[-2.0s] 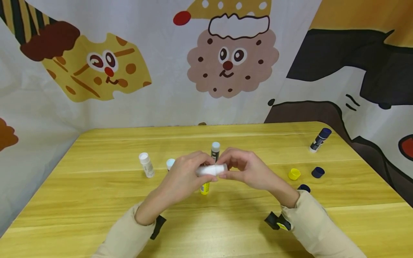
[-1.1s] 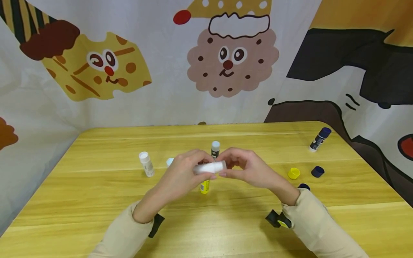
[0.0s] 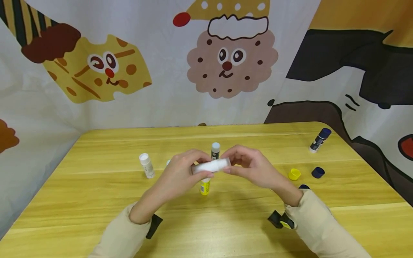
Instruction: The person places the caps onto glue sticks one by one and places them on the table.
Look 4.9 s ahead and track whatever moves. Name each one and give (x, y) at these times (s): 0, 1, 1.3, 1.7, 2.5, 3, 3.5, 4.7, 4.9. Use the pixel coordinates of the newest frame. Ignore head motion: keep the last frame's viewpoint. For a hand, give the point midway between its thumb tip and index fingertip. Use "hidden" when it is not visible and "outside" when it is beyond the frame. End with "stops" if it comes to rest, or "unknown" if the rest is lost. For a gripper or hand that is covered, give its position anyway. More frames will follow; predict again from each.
white glue stick: (209, 167) (230, 154) (237, 153) (249, 150) (272, 146) (285, 145) (294, 145) (297, 142) (297, 142)
translucent cap: (225, 163) (247, 149) (253, 147) (264, 144) (284, 140) (296, 138) (303, 138) (304, 133) (304, 133)
left hand: (214, 170) (194, 165) (190, 166) (185, 168) (177, 173) (175, 176) (172, 178) (168, 181) (167, 180)
right hand: (225, 166) (246, 150) (252, 148) (262, 146) (283, 141) (296, 138) (304, 136) (305, 131) (305, 131)

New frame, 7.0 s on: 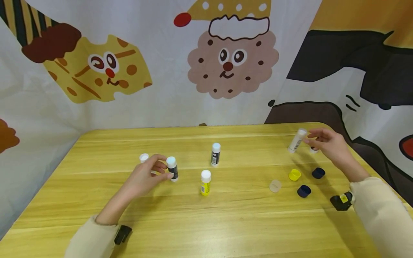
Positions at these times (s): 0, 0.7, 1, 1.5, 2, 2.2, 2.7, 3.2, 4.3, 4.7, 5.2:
navy cap: (318, 173) (318, 173) (318, 173) (317, 173) (318, 173) (318, 173) (319, 174) (319, 172) (301, 158) (290, 157) (277, 155)
left hand: (170, 168) (171, 166) (172, 166) (174, 166) (175, 167) (175, 168) (174, 169) (174, 169) (176, 168) (178, 167) (180, 167)
right hand: (311, 136) (317, 150) (322, 158) (320, 167) (319, 171) (320, 172) (320, 172) (321, 170) (304, 157) (292, 157) (278, 156)

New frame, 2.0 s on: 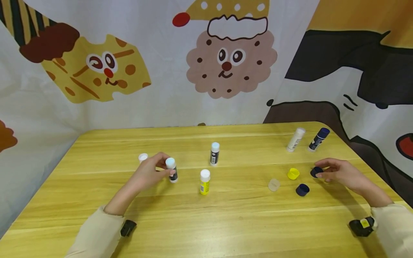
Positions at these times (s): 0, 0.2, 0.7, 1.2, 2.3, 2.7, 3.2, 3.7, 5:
navy glue stick: (172, 171) (172, 171) (172, 172) (172, 173) (173, 172) (174, 172) (175, 173) (176, 174) (189, 171)
navy cap: (316, 172) (316, 172) (317, 173) (317, 171) (300, 157) (289, 156) (275, 155) (263, 153) (241, 158)
left hand: (174, 167) (174, 167) (173, 169) (173, 169) (175, 168) (177, 167) (179, 167) (182, 167) (199, 172)
right hand: (318, 170) (318, 171) (318, 171) (319, 169) (302, 156) (291, 156) (276, 156) (264, 155) (240, 161)

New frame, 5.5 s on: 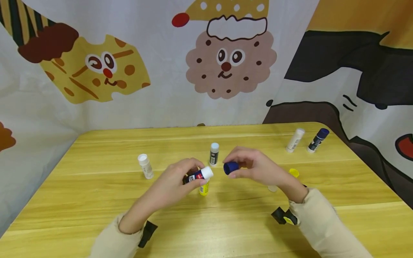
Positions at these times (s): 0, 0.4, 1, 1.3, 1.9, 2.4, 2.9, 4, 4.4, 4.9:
navy glue stick: (196, 177) (199, 179) (201, 182) stops
navy cap: (230, 168) (225, 172) (222, 175) (222, 175) (221, 177) (221, 178) (221, 178) stops
left hand: (207, 177) (209, 180) (212, 183) (212, 184) (214, 184) (214, 184) (214, 184) stops
right hand: (228, 171) (221, 176) (218, 179) (219, 180) (218, 180) (218, 181) (218, 182) stops

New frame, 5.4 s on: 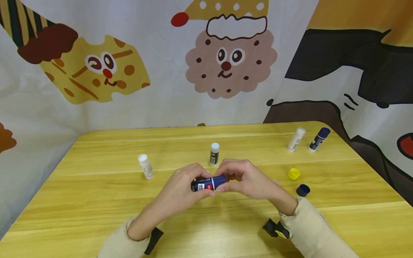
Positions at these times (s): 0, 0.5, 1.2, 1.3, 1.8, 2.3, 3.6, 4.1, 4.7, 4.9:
navy glue stick: (203, 185) (204, 186) (203, 184) (203, 184) (203, 182) (216, 169) (262, 152) (265, 149) (271, 147) (273, 144)
navy cap: (219, 182) (219, 182) (220, 181) (220, 181) (219, 179) (235, 165) (274, 145) (276, 141) (280, 137) (281, 136)
left hand: (214, 189) (214, 190) (214, 187) (214, 187) (215, 185) (204, 175) (165, 158) (149, 153) (138, 153) (135, 154)
right hand: (216, 185) (216, 186) (216, 184) (216, 183) (218, 181) (234, 167) (272, 146) (275, 143) (278, 139) (280, 136)

